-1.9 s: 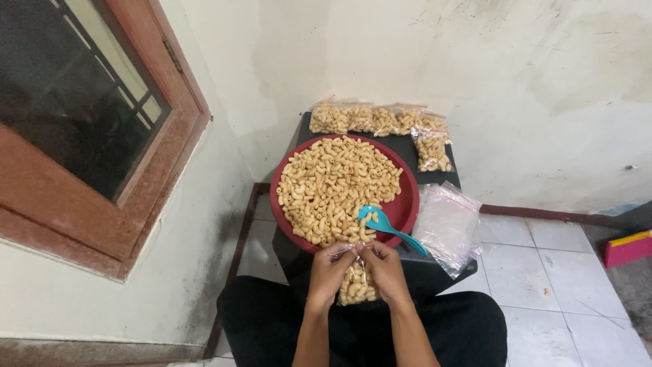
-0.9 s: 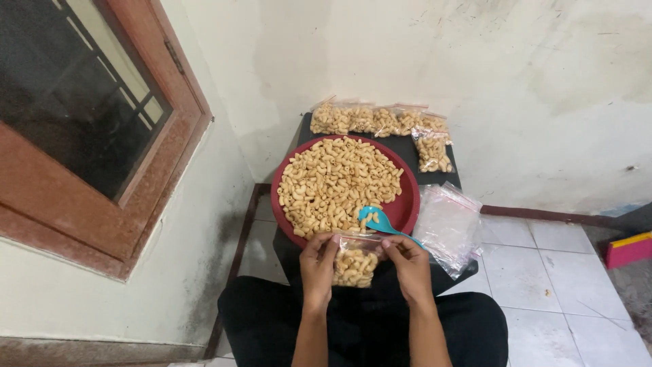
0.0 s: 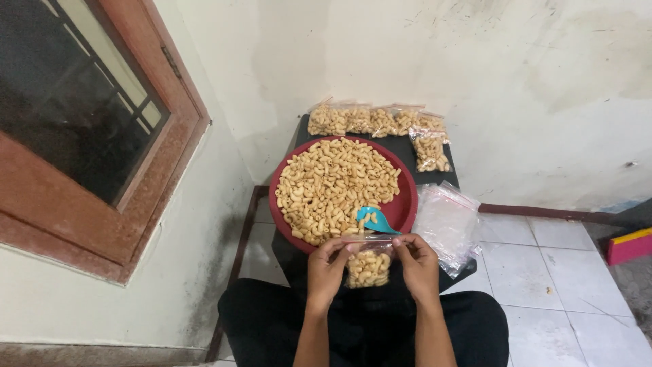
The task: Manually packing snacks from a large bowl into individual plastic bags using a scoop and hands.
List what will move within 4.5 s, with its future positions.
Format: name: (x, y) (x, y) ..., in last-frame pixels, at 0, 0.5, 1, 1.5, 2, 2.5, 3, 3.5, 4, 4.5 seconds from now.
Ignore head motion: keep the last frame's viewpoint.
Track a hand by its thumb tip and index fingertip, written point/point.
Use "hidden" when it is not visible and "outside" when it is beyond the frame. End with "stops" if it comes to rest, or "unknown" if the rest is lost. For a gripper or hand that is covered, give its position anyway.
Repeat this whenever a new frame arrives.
filled clear zip bag of snacks: (368, 264) (362, 265) (373, 264) (381, 269) (382, 266) (370, 268) (365, 271) (366, 270) (382, 266) (389, 265)
left hand: (353, 245)/(355, 241) (342, 241)/(349, 243) (353, 248)/(361, 245) (358, 255)/(360, 254) (357, 255)/(356, 257) (362, 253)/(359, 245) (361, 252)/(360, 254) (363, 251)/(361, 256) (369, 259)/(368, 261) (367, 260)/(366, 262)
right hand: (396, 240)/(394, 241) (394, 244)/(390, 245) (403, 237)/(397, 241) (407, 237)/(403, 240) (407, 237)/(402, 238) (383, 245)/(381, 245) (367, 251)/(364, 249) (370, 251)/(366, 250) (400, 240)/(398, 243) (414, 237)/(410, 240)

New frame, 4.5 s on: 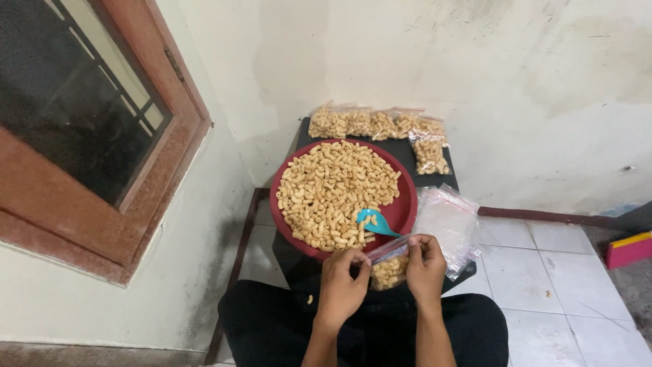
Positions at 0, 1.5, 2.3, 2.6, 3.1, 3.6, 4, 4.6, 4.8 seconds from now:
filled clear zip bag of snacks: (389, 267) (375, 268) (379, 271) (375, 277) (371, 277) (383, 270) (380, 270) (373, 262) (358, 251)
left hand: (368, 262)/(367, 264) (361, 249)/(351, 240) (362, 250)/(353, 237) (377, 255)/(360, 238) (371, 256)/(357, 239) (368, 256)/(352, 241) (361, 251)/(346, 241) (365, 252)/(367, 245) (344, 243)/(344, 235)
right hand: (414, 239)/(410, 242) (397, 242)/(394, 246) (403, 240)/(399, 246) (388, 247)/(385, 249) (380, 255)/(380, 256) (400, 247)/(399, 248) (402, 245)/(399, 247) (396, 247)/(395, 236) (362, 269)/(371, 236)

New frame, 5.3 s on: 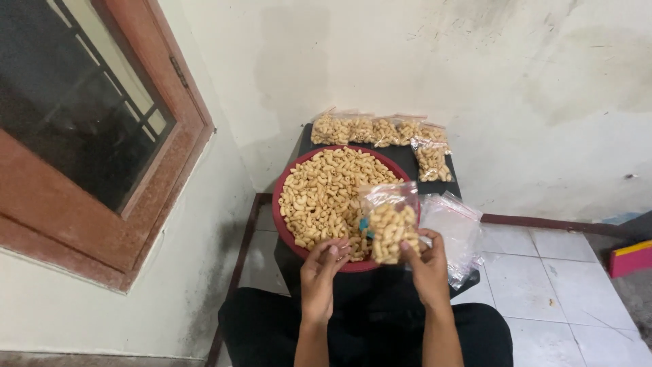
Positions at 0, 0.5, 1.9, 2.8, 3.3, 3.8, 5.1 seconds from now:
filled clear zip bag of snacks: (391, 225) (443, 112) (412, 156) stops
clear plastic zip bag: hidden hidden hidden (450, 230) (450, 233) (452, 245) (414, 249)
left hand: (334, 247)/(341, 241) (330, 246)/(336, 244) (329, 241)/(336, 259) (350, 252)/(350, 250) (352, 252)/(351, 250) (351, 252)/(352, 251) (389, 271)/(374, 238)
right hand: (404, 243)/(416, 234) (457, 119)/(464, 120) (480, 163)/(488, 159) (441, 260)/(449, 242) (450, 260)/(446, 252) (485, 258)/(482, 256) (455, 255)/(451, 246)

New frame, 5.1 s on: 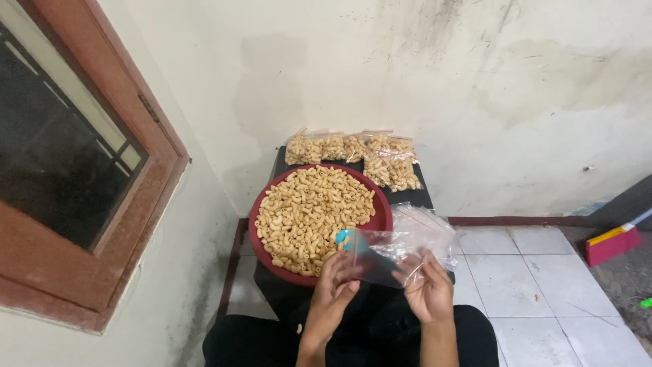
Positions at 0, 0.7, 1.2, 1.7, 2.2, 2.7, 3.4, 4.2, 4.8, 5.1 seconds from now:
clear plastic zip bag: (382, 257) (365, 293) (353, 293) (358, 285) (368, 286) (367, 290) (360, 294) (350, 281) (360, 263) (361, 258)
left hand: (357, 281)/(343, 251) (352, 282)/(349, 283) (357, 288)/(350, 286) (367, 296)/(351, 269) (359, 294)/(357, 292) (354, 289)/(353, 278) (352, 290)/(353, 282) (355, 280)/(344, 260) (358, 286)/(327, 254) (335, 273)/(312, 248)
right hand: (423, 259)/(419, 251) (407, 263)/(412, 248) (363, 298)/(365, 281) (372, 285)/(373, 284) (386, 283)/(380, 282) (402, 267)/(387, 270) (375, 285)/(376, 284) (353, 290)/(356, 295) (398, 260)/(393, 259) (411, 257)/(405, 259)

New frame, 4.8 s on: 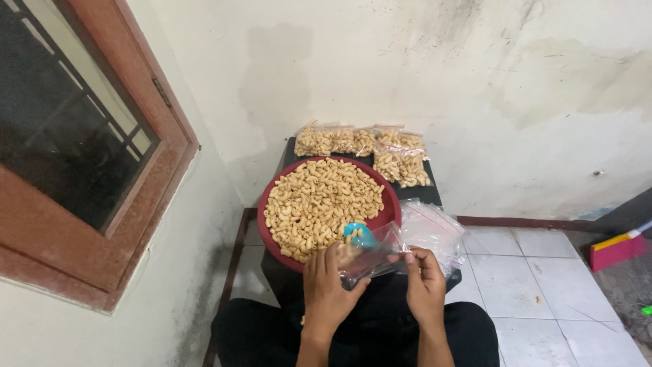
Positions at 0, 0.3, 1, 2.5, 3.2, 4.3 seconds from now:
clear plastic zip bag: (371, 256) (372, 251) (368, 251) (328, 295) (323, 296) (350, 282)
left hand: (367, 279)/(338, 245) (346, 264)/(323, 239) (334, 260)/(330, 251) (342, 273)/(312, 241) (345, 270)/(315, 241) (371, 292)/(347, 248)
right hand: (410, 255)/(404, 254) (423, 253)/(417, 254) (415, 253)/(407, 256) (396, 253)/(396, 249) (402, 239)/(392, 238) (364, 263)/(376, 264)

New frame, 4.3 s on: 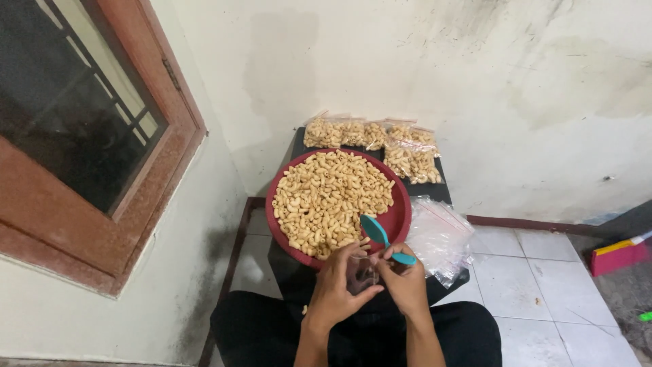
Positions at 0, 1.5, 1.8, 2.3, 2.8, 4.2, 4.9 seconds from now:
clear plastic zip bag: (361, 276) (340, 278) (342, 279) (340, 276) (340, 271) (337, 278) (331, 280)
turquoise plastic scoop: (379, 234) (387, 224) (387, 232) (388, 225) (386, 223) (376, 232) (390, 238)
left hand: (382, 288)/(359, 243) (351, 261)/(325, 234) (356, 263)/(329, 235) (357, 268)/(329, 237) (353, 260)/(329, 234) (354, 269)/(330, 241) (339, 263)/(320, 239)
right hand: (375, 259)/(387, 260) (409, 222)/(393, 225) (422, 234)/(402, 234) (432, 243)/(407, 239) (428, 243)/(405, 239) (423, 245)/(394, 241) (406, 240)/(396, 241)

